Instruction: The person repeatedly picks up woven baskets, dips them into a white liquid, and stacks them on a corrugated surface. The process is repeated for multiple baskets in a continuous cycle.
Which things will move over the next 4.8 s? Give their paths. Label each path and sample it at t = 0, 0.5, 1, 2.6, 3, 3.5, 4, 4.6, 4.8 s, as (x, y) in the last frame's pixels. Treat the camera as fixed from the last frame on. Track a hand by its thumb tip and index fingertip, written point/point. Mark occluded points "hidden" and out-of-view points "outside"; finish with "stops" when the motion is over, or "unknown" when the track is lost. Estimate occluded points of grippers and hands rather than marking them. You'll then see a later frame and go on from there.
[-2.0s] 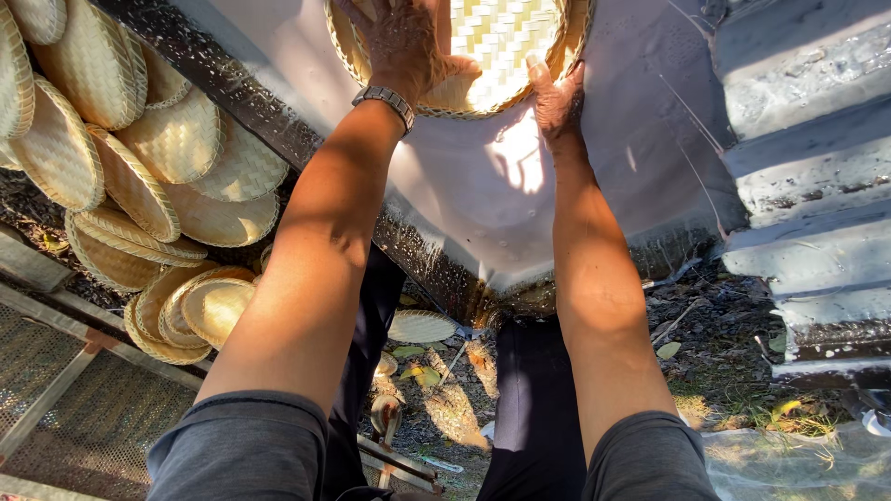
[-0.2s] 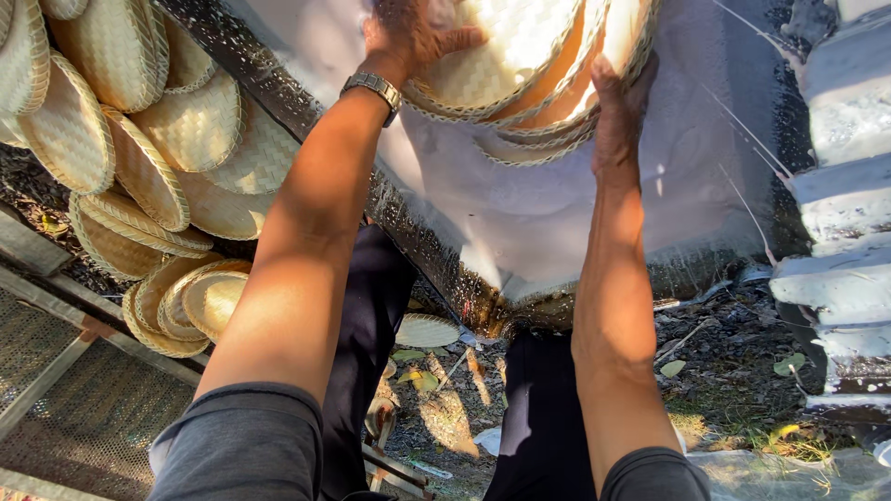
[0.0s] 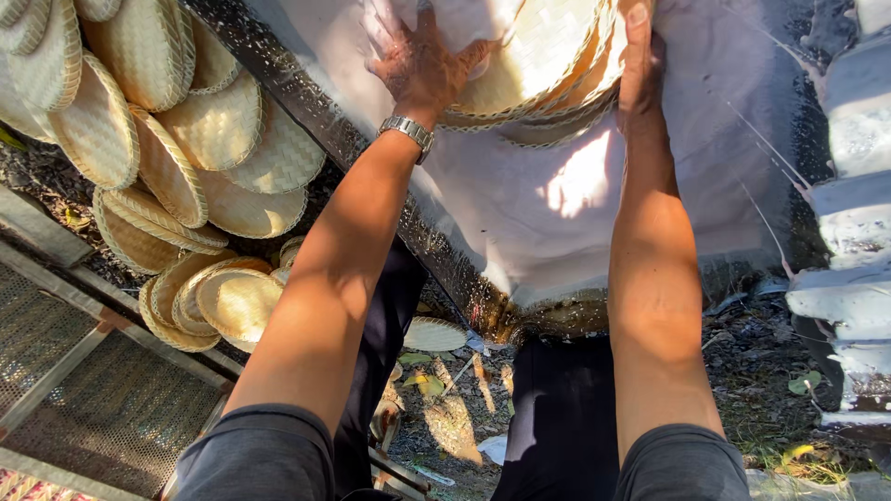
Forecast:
stack of woven bamboo baskets: (522, 56) (448, 54) (486, 76) (518, 93) (536, 67) (486, 19) (416, 37) (362, 109) (340, 198)
left hand: (483, 49)/outside (378, 32)/(331, 12) (408, 88)/(375, 82) (517, 79)/(490, 35) (540, 81)/outside outside (304, 15)/outside (267, 251)/(298, 175) outside/(283, 366)
right hand: (637, 15)/(627, 14) (532, 42)/(564, 5) (551, 79)/(590, 41) (611, 123)/(584, 92) (561, 115)/(588, 65) (529, 31)/outside (430, 5)/outside (395, 271)/(422, 93) (436, 490)/(539, 319)

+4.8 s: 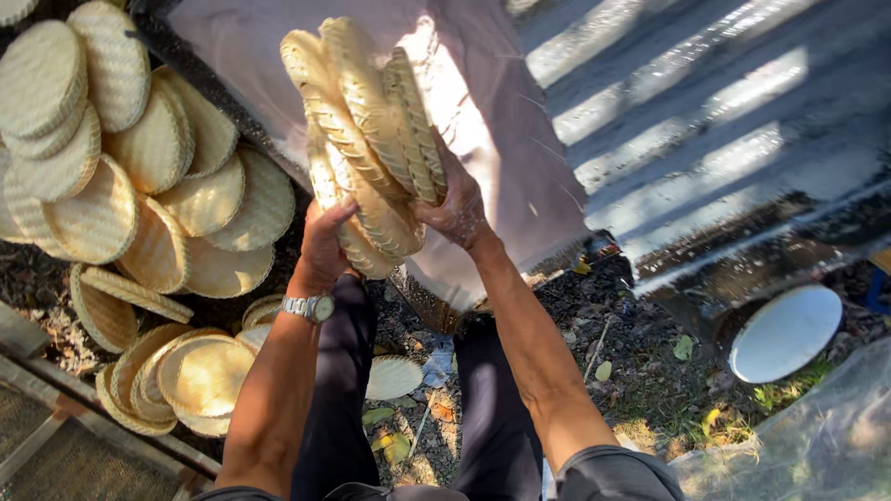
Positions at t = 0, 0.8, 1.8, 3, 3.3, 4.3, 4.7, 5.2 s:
stack of woven bamboo baskets: (369, 146) (539, 101) (848, 180) (870, 153) stops
left hand: (352, 205)/(361, 178) (589, 261)/(577, 179) (788, 328)/(751, 317) (726, 165)/(685, 189) (753, 157)/(712, 162) (341, 246)/(298, 230) (309, 373)/(294, 379) (349, 370)/(332, 356)
right hand: (417, 204)/(436, 126) (685, 245)/(831, 91) outside (791, 294)/(711, 258) (799, 266)/(743, 240) (538, 236)/(555, 204) (405, 306)/(406, 274) (361, 349)/(355, 327)

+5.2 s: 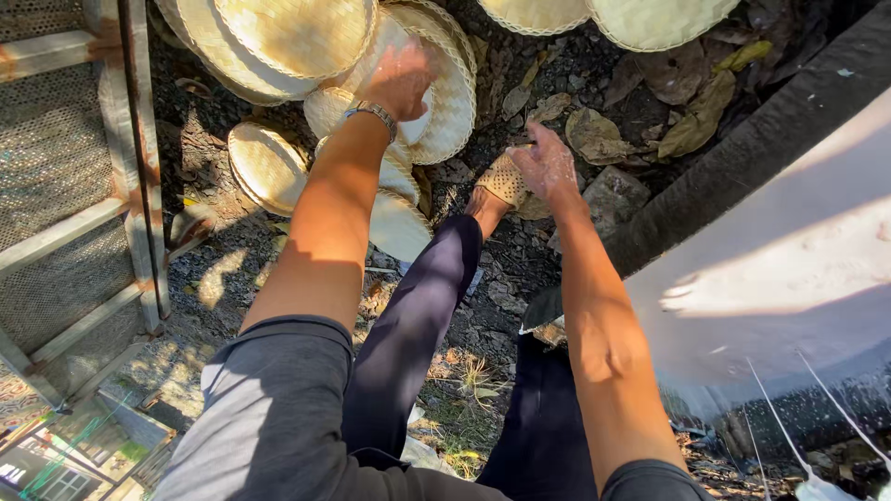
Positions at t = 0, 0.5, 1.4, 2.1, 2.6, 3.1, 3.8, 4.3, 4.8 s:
round woven bamboo tray: (295, 17) (295, 17) (497, 158) (865, 290) (864, 227) (828, 222) (819, 222) (884, 211) hidden
round woven bamboo basket: (390, 81) (397, 107) (660, 322) outside outside outside outside outside hidden
shallow woven bamboo basket: (439, 86) (402, 57) (636, 168) (802, 258) (838, 237) (821, 267) (846, 285) (837, 361) (693, 346)
left hand: (423, 106)/(438, 64) (382, 147)/(371, 129) (443, 184)/(442, 149) (732, 242)/(733, 222) (731, 190)/(728, 173) (686, 198)/(676, 180) (672, 203)/(666, 179) (760, 164)/(751, 143) (833, 210)/(799, 199)
right hand: (510, 151)/(533, 121) (427, 115)/(467, 68) (683, 294)/(709, 256) (827, 390)/(851, 369) (807, 353)/(802, 334) (839, 347)/(840, 332) (872, 331)/(877, 326) (835, 253)/outside (692, 356)/(694, 388)

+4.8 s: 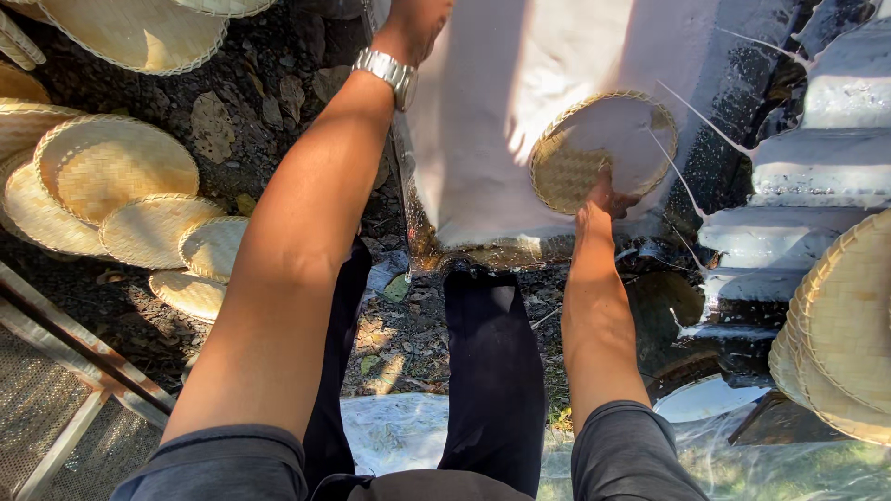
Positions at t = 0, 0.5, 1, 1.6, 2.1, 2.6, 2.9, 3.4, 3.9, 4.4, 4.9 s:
shallow woven bamboo basket: (603, 153) (543, 108) outside outside hidden hidden hidden hidden hidden hidden hidden
pair of woven bamboo baskets: hidden hidden hidden hidden outside outside outside (281, 74) (304, 82) (314, 90) (305, 102)
small woven bamboo basket: hidden outside outside outside outside outside outside (208, 183) (204, 162) (223, 152) (210, 169)
left hand: outside (471, 154)/(464, 140) (288, 171)/(288, 156) (364, 180)/(357, 157) (259, 144)/(253, 120) (243, 145)/(247, 120) (236, 148)/(244, 122) (239, 170)/(226, 152) (282, 151)/(282, 130) (320, 155)/(308, 137) (260, 161)/(250, 139)
right hand: (602, 166)/(636, 189) (561, 167)/(557, 164) (605, 95)/(617, 66) outside outside outside outside (347, 136)/(402, 109) (309, 168)/(322, 88) (327, 189)/(327, 105) (342, 168)/(325, 101)

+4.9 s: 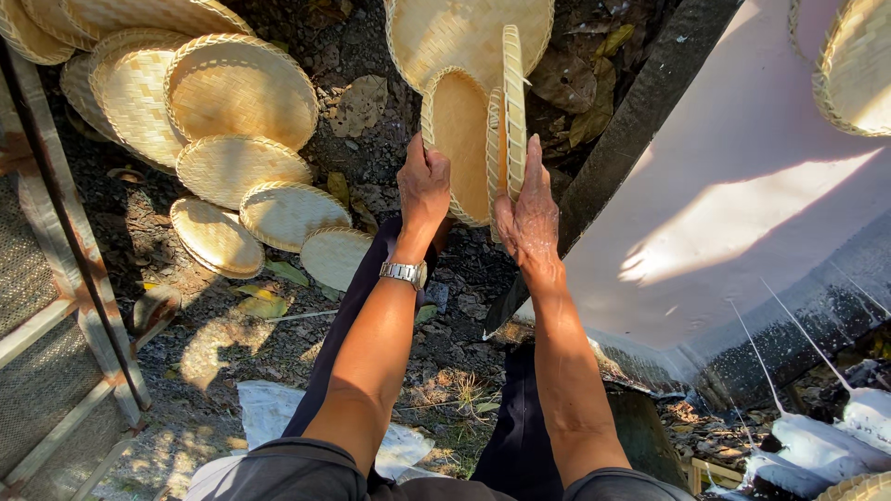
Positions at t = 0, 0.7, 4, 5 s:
pair of woven bamboo baskets: (508, 125) (564, 146) hidden hidden
small woven bamboo basket: (457, 146) (444, 79) hidden hidden
nested bunch of woven baskets: hidden hidden (733, 131) (647, 158)
left hand: (436, 151)/(432, 127) (367, 41)/(357, 30) (699, 49)/(686, 40) (567, 96)/(566, 96)
right hand: (507, 194)/(538, 136) (559, 223)/(614, 191) (690, 151)/(666, 137) (661, 206)/(649, 187)

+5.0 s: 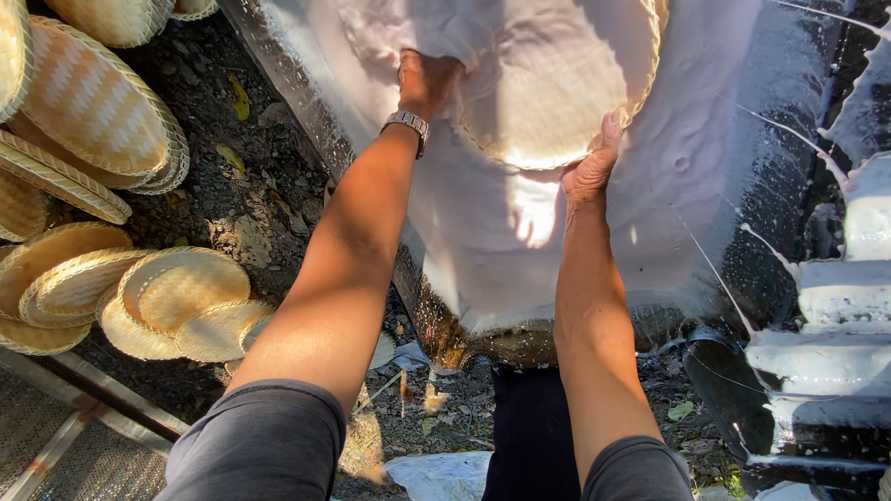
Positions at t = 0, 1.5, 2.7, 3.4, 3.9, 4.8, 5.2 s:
nested bunch of woven baskets: (557, 77) (550, 89) (591, 207) hidden hidden hidden hidden
small round woven tray: hidden hidden (408, 143) (424, 249) (486, 294) hidden hidden
left hand: (443, 76)/(438, 81) (392, 12)/outside (411, 223)/(403, 199) (383, 340)/(371, 309) (451, 359)/(438, 326) outside unknown
right hand: (612, 118)/(597, 95) (603, 146)/(605, 152) (592, 299)/(582, 276) outside unknown

